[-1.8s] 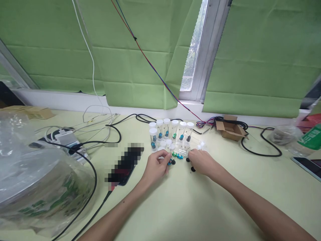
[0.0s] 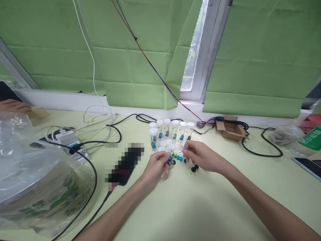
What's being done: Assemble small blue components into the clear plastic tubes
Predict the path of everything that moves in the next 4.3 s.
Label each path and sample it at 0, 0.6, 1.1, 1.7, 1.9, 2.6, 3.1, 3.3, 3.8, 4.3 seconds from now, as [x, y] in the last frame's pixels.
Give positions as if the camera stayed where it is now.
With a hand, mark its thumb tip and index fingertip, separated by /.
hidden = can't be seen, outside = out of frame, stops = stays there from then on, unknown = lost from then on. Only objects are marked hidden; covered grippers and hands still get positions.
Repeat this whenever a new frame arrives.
right hand: [185, 151]/[187, 156] [176, 152]/[181, 158] [175, 154]/[181, 159] [175, 154]/[180, 160] [176, 155]/[180, 160] [176, 154]/[173, 157] stops

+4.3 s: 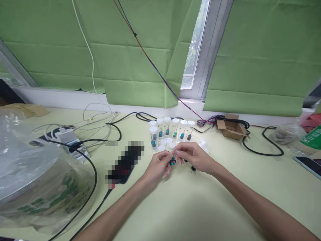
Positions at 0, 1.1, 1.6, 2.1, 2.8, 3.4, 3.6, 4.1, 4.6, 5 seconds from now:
left hand: [175, 152]/[175, 161] [173, 150]/[171, 160] [172, 152]/[172, 155] [175, 158]/[176, 154] [176, 159]/[177, 155] [178, 159]/[178, 156] [177, 159]/[178, 157] [177, 160]/[179, 158] [177, 160]/[179, 158] [176, 158]/[177, 155]
right hand: [176, 152]/[173, 157] [176, 154]/[172, 158] [176, 156]/[173, 158] [181, 168]/[173, 167] [180, 171]/[173, 169] [179, 171]/[175, 170] [179, 171]/[175, 170] [180, 171]/[175, 172] [183, 169]/[175, 171] [186, 163]/[179, 164]

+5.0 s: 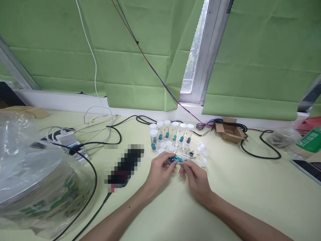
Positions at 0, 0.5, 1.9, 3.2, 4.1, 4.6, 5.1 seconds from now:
right hand: [186, 166]/[179, 167] [185, 164]/[180, 164] [182, 167]/[180, 170] [185, 165]/[182, 170] [185, 164]/[182, 161] stops

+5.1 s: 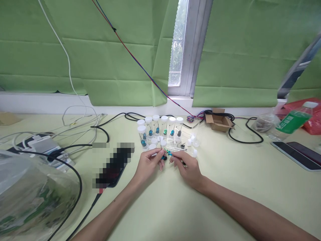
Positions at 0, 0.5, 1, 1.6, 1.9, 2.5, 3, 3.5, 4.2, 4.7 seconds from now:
left hand: [165, 151]/[167, 156] [166, 151]/[168, 156] [166, 151]/[167, 147] [168, 153]/[171, 156] [168, 152]/[169, 159] [166, 150]/[167, 157] stops
right hand: [175, 158]/[170, 156] [175, 157]/[172, 160] [176, 157]/[173, 161] [176, 155]/[174, 159] [176, 155]/[176, 161] [174, 157]/[172, 153] [174, 156]/[172, 156] [174, 156]/[174, 160] [174, 159]/[170, 154] [173, 158]/[169, 157]

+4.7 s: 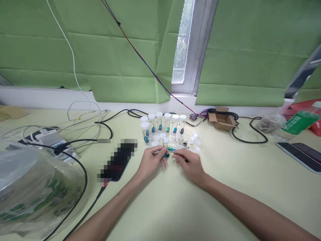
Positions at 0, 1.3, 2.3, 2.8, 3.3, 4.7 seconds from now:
right hand: [176, 155]/[172, 154] [177, 152]/[177, 159] [176, 155]/[175, 154] [176, 155]/[178, 162] [175, 157]/[174, 156] [175, 156]/[173, 161]

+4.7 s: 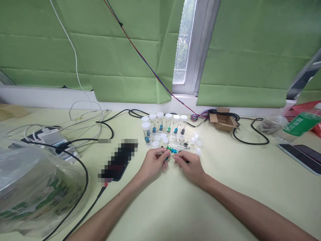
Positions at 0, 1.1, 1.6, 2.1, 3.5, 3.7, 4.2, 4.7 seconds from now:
right hand: [176, 156]/[174, 161] [176, 157]/[175, 156] [176, 157]/[175, 155] [176, 156]/[178, 164] [173, 162]/[171, 163] [174, 159]/[172, 166] [175, 158]/[172, 159] [175, 157]/[174, 159]

